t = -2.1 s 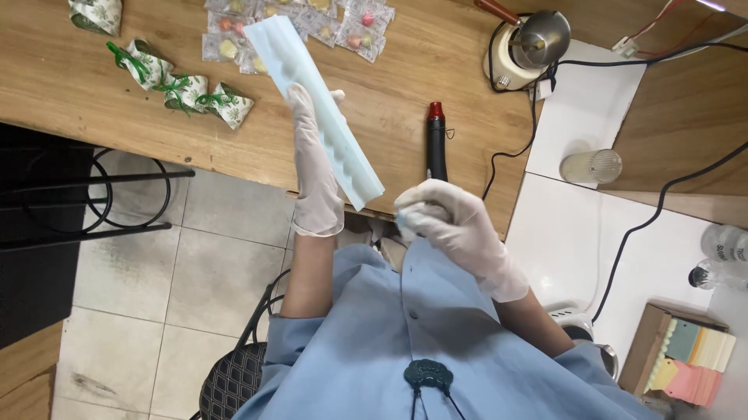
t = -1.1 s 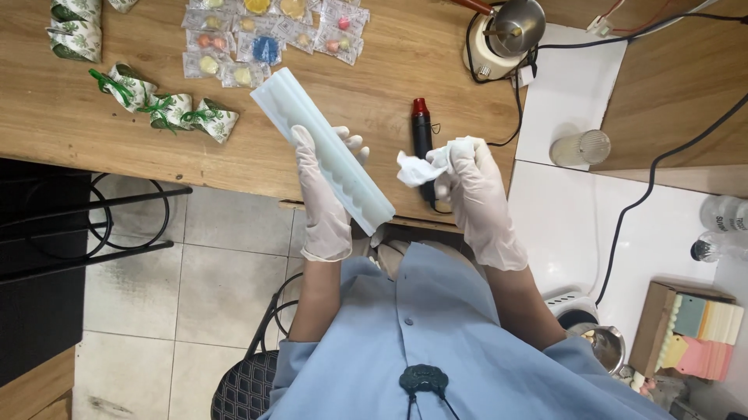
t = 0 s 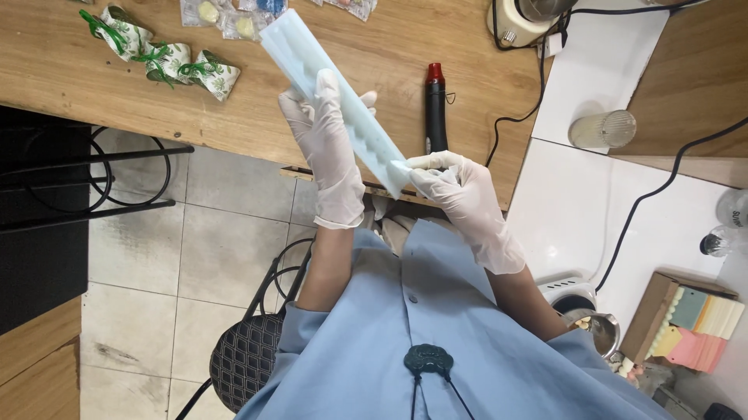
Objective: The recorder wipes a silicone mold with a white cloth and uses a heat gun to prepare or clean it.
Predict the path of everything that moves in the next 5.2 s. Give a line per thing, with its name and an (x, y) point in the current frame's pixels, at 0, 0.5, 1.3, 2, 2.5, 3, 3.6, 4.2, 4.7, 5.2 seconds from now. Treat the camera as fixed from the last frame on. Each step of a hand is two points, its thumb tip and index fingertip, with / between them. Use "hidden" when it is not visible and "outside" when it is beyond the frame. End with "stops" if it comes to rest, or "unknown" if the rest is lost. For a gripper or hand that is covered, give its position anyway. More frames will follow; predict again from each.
light blue silicone mold: (337, 103) (350, 98) (374, 114) (377, 111) (383, 104) (392, 103) (407, 121) (416, 141) (377, 146) (362, 128)
crumpled white cloth: (423, 174) (431, 173) (439, 153) (440, 143) (445, 143) (449, 149) (463, 126) (491, 92) (503, 79) (508, 79)
left hand: (325, 75)/(316, 79) (344, 67)/(325, 75) (377, 83)/(356, 85) (386, 76)/(366, 75) (393, 77)/(371, 72) (402, 80)/(380, 67) (420, 95)/(408, 68) (436, 119)/(434, 92) (390, 110)/(387, 103) (350, 85)/(356, 91)
right hand: (416, 169)/(411, 162) (417, 169)/(418, 165) (407, 142)/(417, 141) (408, 133)/(417, 129) (414, 128)/(422, 128) (419, 133)/(425, 126) (434, 105)/(440, 104) (459, 68)/(460, 72) (528, 49)/(493, 28) (521, 63)/(513, 77)

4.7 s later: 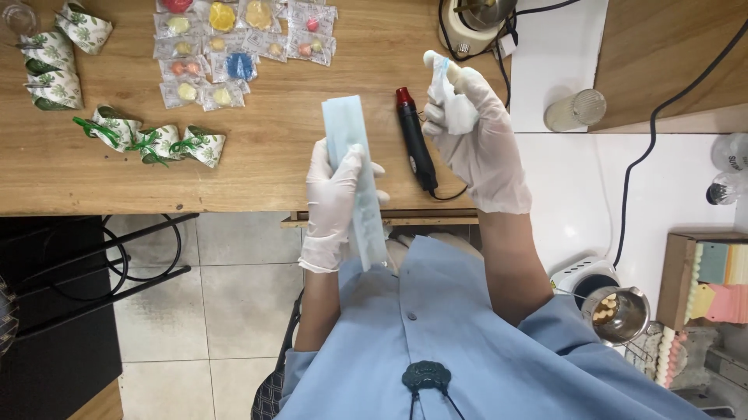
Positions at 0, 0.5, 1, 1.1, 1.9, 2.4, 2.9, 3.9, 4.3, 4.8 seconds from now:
light blue silicone mold: (356, 182) (340, 168) (334, 156) (333, 154) (297, 141) (283, 149) (259, 152) (259, 154) (308, 172) (455, 197)
crumpled white cloth: (452, 100) (459, 98) (433, 132) (431, 134) (397, 193) (395, 189) (424, 182) (413, 201) (410, 185) (433, 149)
left hand: (360, 147)/(357, 142) (319, 134)/(327, 136) (303, 131)/(313, 122) (299, 132)/(310, 123) (288, 129)/(244, 116) (271, 139)/(228, 130) (240, 149)/(204, 139) (242, 152)/(215, 129) (299, 174)/(281, 147) (420, 241)/(430, 206)
right hand: (466, 71)/(432, 58) (467, 82)/(462, 96) (437, 124)/(420, 100) (431, 129)/(420, 99) (397, 181)/(389, 182) (376, 194)/(376, 185) (405, 187)/(406, 179) (388, 210)/(390, 199) (405, 182)/(391, 172) (497, 103)/(470, 110)

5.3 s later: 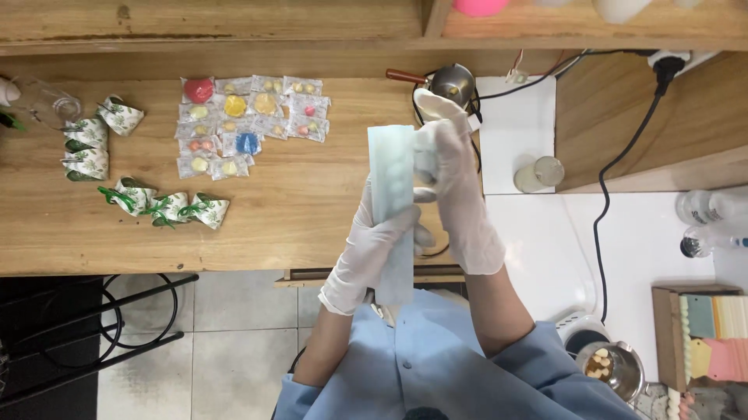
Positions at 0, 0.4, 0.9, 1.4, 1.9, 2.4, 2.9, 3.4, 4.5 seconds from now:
light blue silicone mold: (394, 212) (375, 196) (363, 197) (338, 200) (330, 200) (337, 189) (329, 181) (306, 187) (339, 200)
crumpled white cloth: (425, 149) (415, 136) (378, 124) (359, 127) (340, 163) (332, 165) (324, 167) (398, 149) (348, 186)
left hand: (413, 212)/(402, 165) (397, 189)/(376, 138) (389, 190)/(353, 129) (357, 191)/(339, 147) (299, 173)/(327, 168) (303, 171)/(314, 150) (301, 165)/(315, 144) (268, 167)/(299, 157) (314, 178)/(324, 167)
right hand: (425, 132)/(414, 118) (412, 144)/(409, 125) (365, 129)/(371, 107) (334, 132)/(346, 117) (313, 163)/(325, 149) (317, 170)/(311, 147) (319, 172)/(309, 150) (399, 138)/(390, 131) (336, 189)/(337, 169)

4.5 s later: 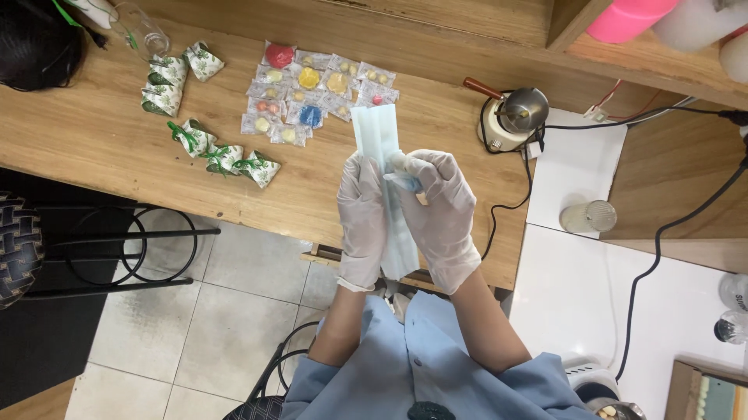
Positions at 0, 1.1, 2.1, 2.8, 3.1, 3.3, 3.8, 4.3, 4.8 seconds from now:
light blue silicone mold: (387, 190) (386, 183) (375, 184) (346, 181) (350, 180) (353, 181) (354, 180) (357, 177) (359, 172)
crumpled white cloth: (404, 178) (415, 170) (431, 158) (432, 155) (430, 155) (426, 158) (427, 173) (418, 174) (409, 180)
left hand: (370, 163)/(381, 155) (361, 157)/(379, 148) (341, 144)/(387, 142) (307, 143)/(347, 141) (314, 141)/(353, 139) (317, 144)/(356, 141) (320, 147)/(356, 141) (322, 147)/(366, 148) (333, 151)/(343, 139)
right hand: (392, 178)/(399, 159) (401, 168)/(403, 153) (429, 158)/(417, 152) (439, 160)/(431, 121) (440, 156)/(438, 144) (429, 162)/(434, 124) (431, 168)/(425, 149) (418, 171)/(417, 169) (376, 176)/(384, 161)

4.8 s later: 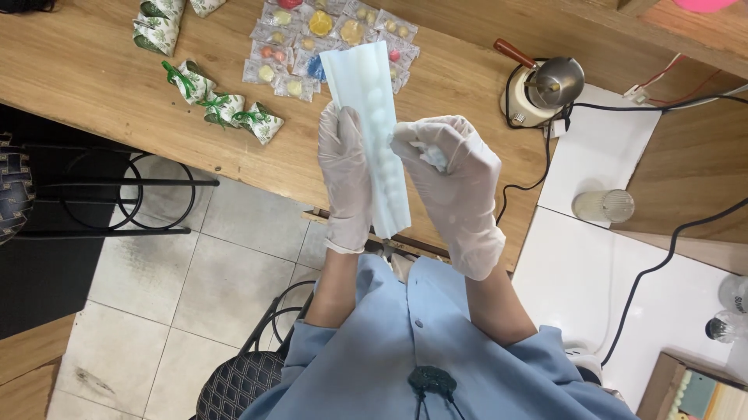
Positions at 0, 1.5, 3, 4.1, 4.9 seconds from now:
crumpled white cloth: (430, 154) (407, 161) (398, 171) (416, 175) (409, 183)
left hand: (348, 115)/(359, 102) (359, 129)/(356, 124) (351, 122)/(363, 117) (350, 122)/(363, 118) (339, 115)/(351, 104)
right hand: (394, 147)/(405, 131) (385, 152)/(399, 156) (385, 170)/(384, 147) (396, 173)/(398, 157) (391, 185)/(389, 162)

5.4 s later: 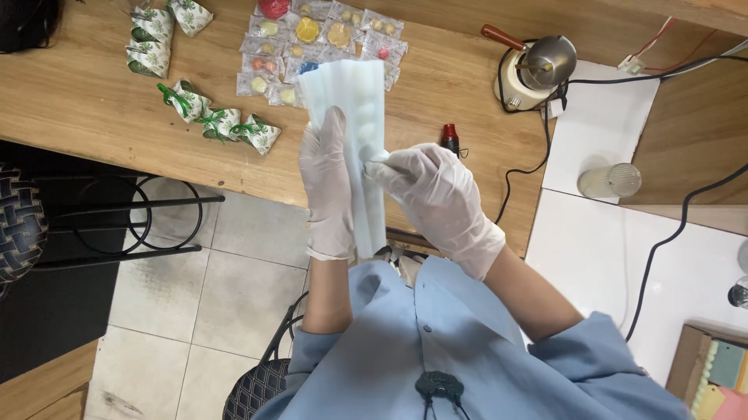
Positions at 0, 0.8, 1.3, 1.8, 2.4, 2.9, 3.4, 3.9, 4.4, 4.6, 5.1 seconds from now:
light blue silicone mold: (355, 155) (362, 166) (371, 159) (367, 146) (348, 128) (352, 136) (357, 131) (363, 132) (369, 138) (375, 138) (369, 137)
crumpled white cloth: (383, 167) (396, 161) (411, 175) (396, 166) (393, 165) (398, 164) (414, 153) (406, 164) (445, 162) (422, 164) (430, 173)
left hand: (332, 114)/(346, 118) (341, 124)/(353, 121) (359, 115)/(369, 109) (349, 109)/(361, 96) (334, 111)/(327, 95) (329, 102)/(334, 87) (341, 99)/(339, 85) (358, 99)/(356, 90) (365, 98)/(361, 90) (375, 101)/(367, 92) (370, 105)/(359, 92)
right hand: (386, 184)/(376, 165) (400, 175)/(385, 160) (398, 188)/(393, 170) (388, 179)/(385, 158) (385, 177)/(379, 157) (386, 189)/(379, 168) (399, 179)/(397, 161) (405, 186)/(390, 164) (455, 152)/(442, 149) (419, 162)/(414, 145) (423, 172)/(415, 162)

